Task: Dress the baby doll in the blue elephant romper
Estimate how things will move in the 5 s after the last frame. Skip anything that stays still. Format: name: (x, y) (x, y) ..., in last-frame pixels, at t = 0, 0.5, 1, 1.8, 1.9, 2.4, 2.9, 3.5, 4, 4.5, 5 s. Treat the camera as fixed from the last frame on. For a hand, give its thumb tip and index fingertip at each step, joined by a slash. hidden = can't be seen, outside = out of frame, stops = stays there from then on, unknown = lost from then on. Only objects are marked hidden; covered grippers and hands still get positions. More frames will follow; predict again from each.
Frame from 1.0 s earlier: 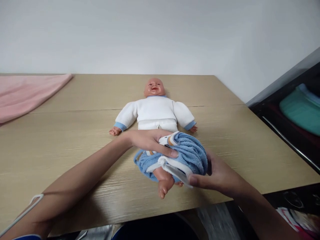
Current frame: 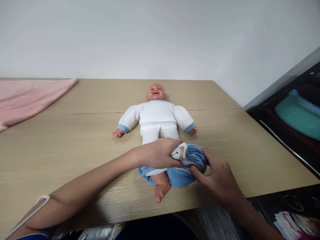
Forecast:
blue elephant romper: (184, 163) (187, 174) (186, 176) (184, 172) (184, 173) (184, 166) (181, 163) (179, 158) (170, 158) (169, 156) (169, 153)
left hand: (182, 165)/(178, 155) (178, 167)/(177, 155) (179, 175)/(174, 163) (181, 171)/(175, 159) (183, 172)/(176, 160) (188, 176)/(178, 158) (178, 168)/(176, 158) (186, 163)/(177, 150) (160, 160)/(156, 153) (154, 150)/(151, 149) (152, 139)/(150, 140)
right hand: (191, 162)/(189, 154) (189, 174)/(182, 166) (188, 175)/(182, 166) (188, 177)/(187, 163) (185, 176)/(189, 159) (187, 173)/(191, 156) (190, 165)/(191, 158) (195, 163)/(189, 151) (182, 147)/(183, 143) (177, 139)/(179, 141) (175, 147)/(179, 139)

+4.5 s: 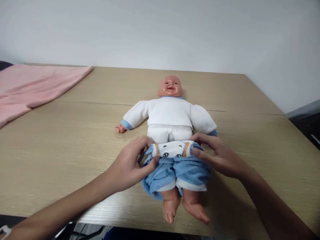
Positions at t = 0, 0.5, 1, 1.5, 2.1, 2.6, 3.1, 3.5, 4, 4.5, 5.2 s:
blue elephant romper: (175, 167) (176, 162) (179, 156) (178, 156) (178, 158) (179, 153) (177, 151) (176, 151) (177, 152) (177, 154) (177, 156)
left hand: (157, 155)/(154, 153) (157, 142)/(155, 142) (166, 132)/(159, 134) (159, 134)/(156, 136) (153, 139)/(151, 139) (155, 132)/(150, 140) (157, 129)/(152, 134) (152, 123)/(149, 127) (152, 131)/(153, 127) (150, 120)/(145, 127) (150, 123)/(149, 126)
right hand: (188, 148)/(191, 149) (184, 158)/(190, 148) (191, 129)/(189, 135) (192, 135)/(192, 140) (194, 148)/(188, 147) (195, 135)/(196, 139) (198, 129)/(200, 135) (195, 130)/(196, 132) (195, 132)/(196, 135) unknown

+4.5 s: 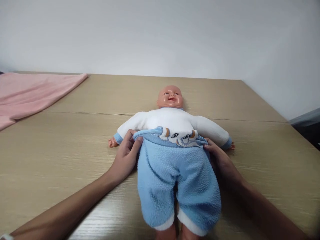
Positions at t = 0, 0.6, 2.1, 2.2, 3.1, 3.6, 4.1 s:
blue elephant romper: (178, 173) (177, 175) (176, 169) (176, 165) (175, 159) (173, 158) (171, 164)
baby doll: (174, 143) (174, 143) (172, 143) (172, 141) (172, 137) (171, 136) (171, 140)
left hand: (146, 134)/(141, 141) (146, 137)/(145, 139) (150, 151)/(155, 140) (150, 146)/(157, 138) (153, 136)/(150, 136) (145, 131)/(140, 136) (147, 131)/(145, 134)

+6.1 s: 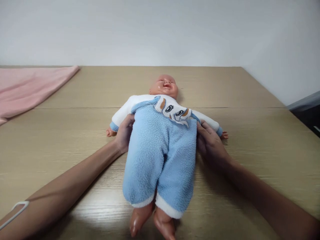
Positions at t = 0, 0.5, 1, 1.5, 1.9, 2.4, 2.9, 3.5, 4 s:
right hand: (194, 121)/(192, 122) (194, 120)/(194, 123) (196, 120)/(193, 123) (185, 109)/(188, 110) (184, 108)/(182, 114) (186, 108)/(189, 105) (130, 97)/(120, 97) (131, 101)/(125, 98) (144, 102)/(132, 103)

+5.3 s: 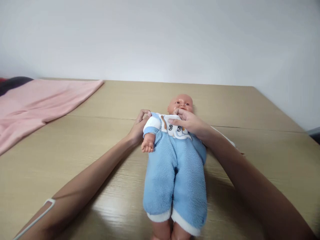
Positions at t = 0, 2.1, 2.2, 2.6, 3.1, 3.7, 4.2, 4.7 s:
right hand: (166, 122)/(176, 117) (175, 118)/(182, 115) (175, 118)/(182, 115) (174, 120)/(183, 115) (172, 121)/(181, 116) (172, 122)/(181, 117) (184, 126)/(184, 125) (207, 142)/(203, 135)

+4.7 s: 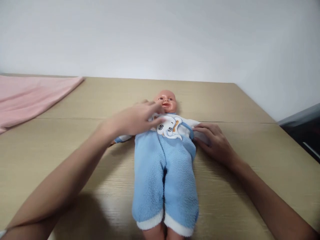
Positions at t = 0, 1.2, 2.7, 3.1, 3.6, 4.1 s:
left hand: (165, 119)/(162, 115) (198, 140)/(199, 139) (193, 131)/(196, 128) (195, 128)/(197, 126) (192, 129)/(196, 126) (193, 121)/(195, 118)
right hand: (195, 138)/(191, 131) (209, 138)/(214, 126) (202, 132)/(197, 136) (195, 134)/(198, 134) (195, 129)/(197, 129) (191, 123)/(192, 124)

